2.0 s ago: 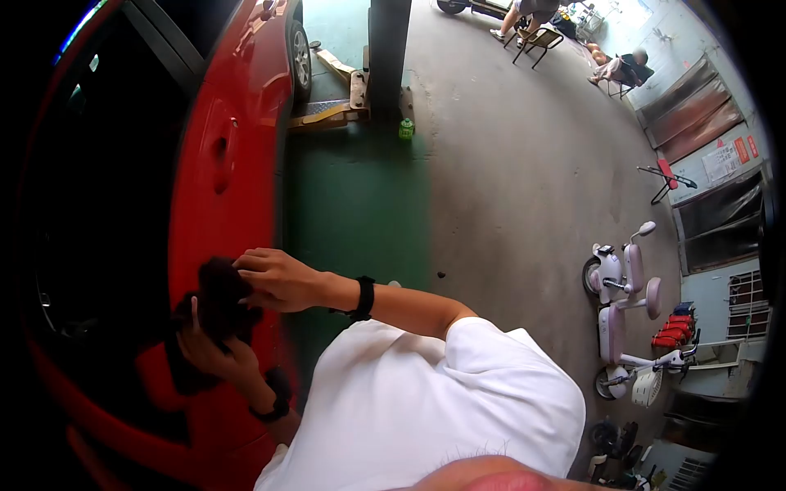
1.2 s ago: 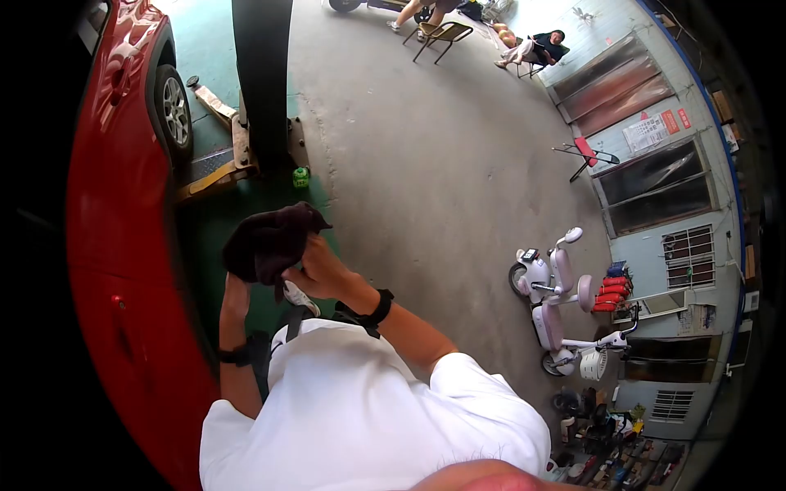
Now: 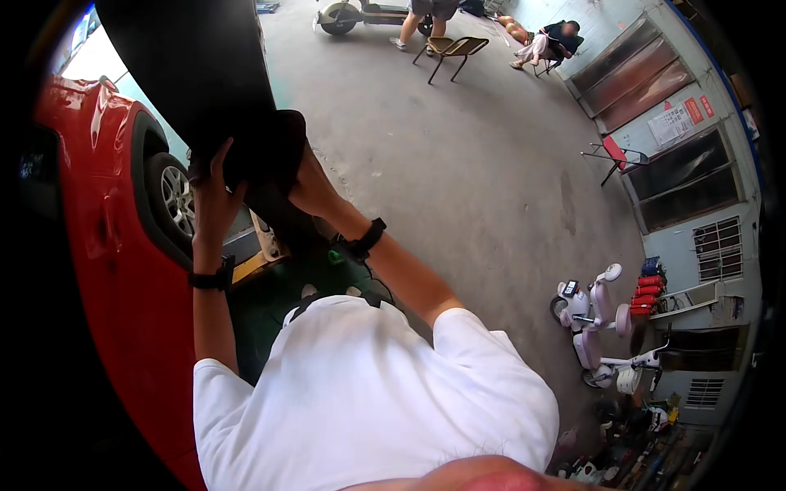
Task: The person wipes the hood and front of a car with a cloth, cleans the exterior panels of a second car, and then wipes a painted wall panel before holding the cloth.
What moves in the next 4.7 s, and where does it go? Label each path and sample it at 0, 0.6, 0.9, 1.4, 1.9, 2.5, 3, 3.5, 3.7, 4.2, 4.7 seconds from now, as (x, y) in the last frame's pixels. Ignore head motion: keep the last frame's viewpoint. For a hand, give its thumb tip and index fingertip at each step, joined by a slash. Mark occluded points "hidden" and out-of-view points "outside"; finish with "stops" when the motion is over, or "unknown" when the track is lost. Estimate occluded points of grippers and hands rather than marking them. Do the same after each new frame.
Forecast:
dark purple cloth: (255, 153) (262, 157) (303, 181) (546, 249) (617, 236) (647, 214) (655, 182) (662, 159) (658, 145) (655, 113) (653, 105)
left hand: (239, 176)/(228, 136) (262, 171)/(261, 143) (305, 183)/(303, 162) (537, 234)/(533, 237) (600, 242)/(603, 240) (642, 196)/(637, 209) (657, 176)/(659, 170) (658, 154)/(658, 157) (656, 142)/(657, 140) (656, 111)/(654, 110) (649, 100)/(650, 100)
right hand: (273, 177)/(264, 142) (267, 168)/(275, 139) (311, 204)/(316, 175) (541, 260)/(560, 253) (627, 237)/(637, 230) (652, 223)/(656, 221) (656, 197)/(655, 198) (659, 158)/(664, 161) (655, 151)/(662, 150) (651, 112)/(654, 111) (651, 106)/(655, 106)

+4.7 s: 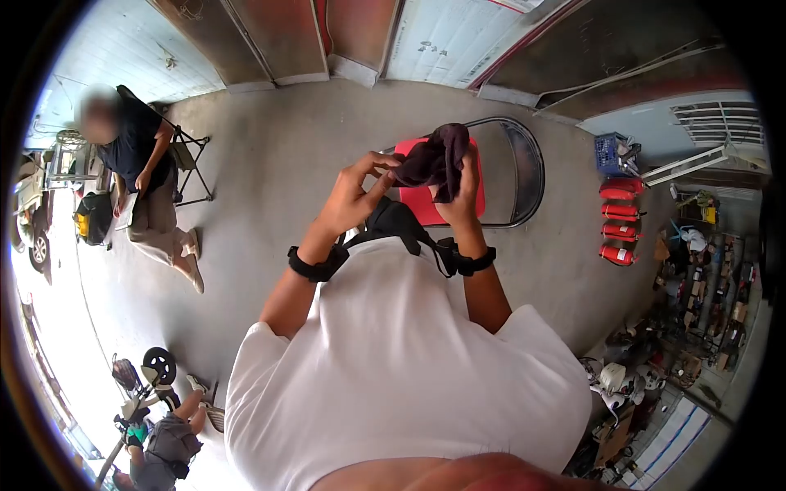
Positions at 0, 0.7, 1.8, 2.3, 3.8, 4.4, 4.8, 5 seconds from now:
dark purple cloth: (436, 161) outside outside outside outside outside outside outside
left hand: (391, 174)/(394, 162) outside outside outside outside outside outside outside
right hand: (425, 169)/(451, 137) outside outside outside outside outside outside outside

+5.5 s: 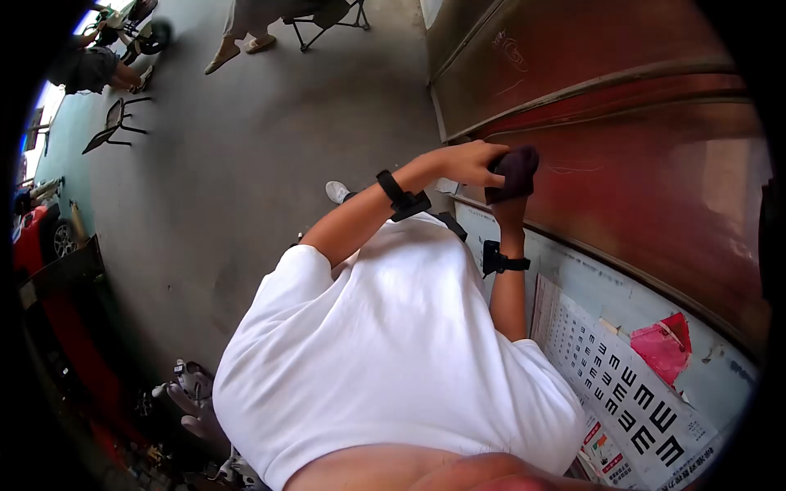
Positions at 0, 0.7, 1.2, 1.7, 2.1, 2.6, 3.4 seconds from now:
dark purple cloth: (515, 172) (265, 143) (220, 237) (196, 275) (157, 292) (131, 335) (134, 383)
left hand: (505, 179)/(508, 165) (250, 163)/(257, 165) (228, 248)/(227, 248) (176, 284)/(181, 284) (159, 304)/(153, 305) (140, 349)/(137, 354) (134, 389)/(138, 398)
right hand: (491, 173)/(500, 164) (271, 140)/(264, 130) (219, 218)/(214, 224) (214, 258)/(209, 271) (167, 281)/(164, 295) (126, 315)/(122, 316) (123, 362)/(119, 364)

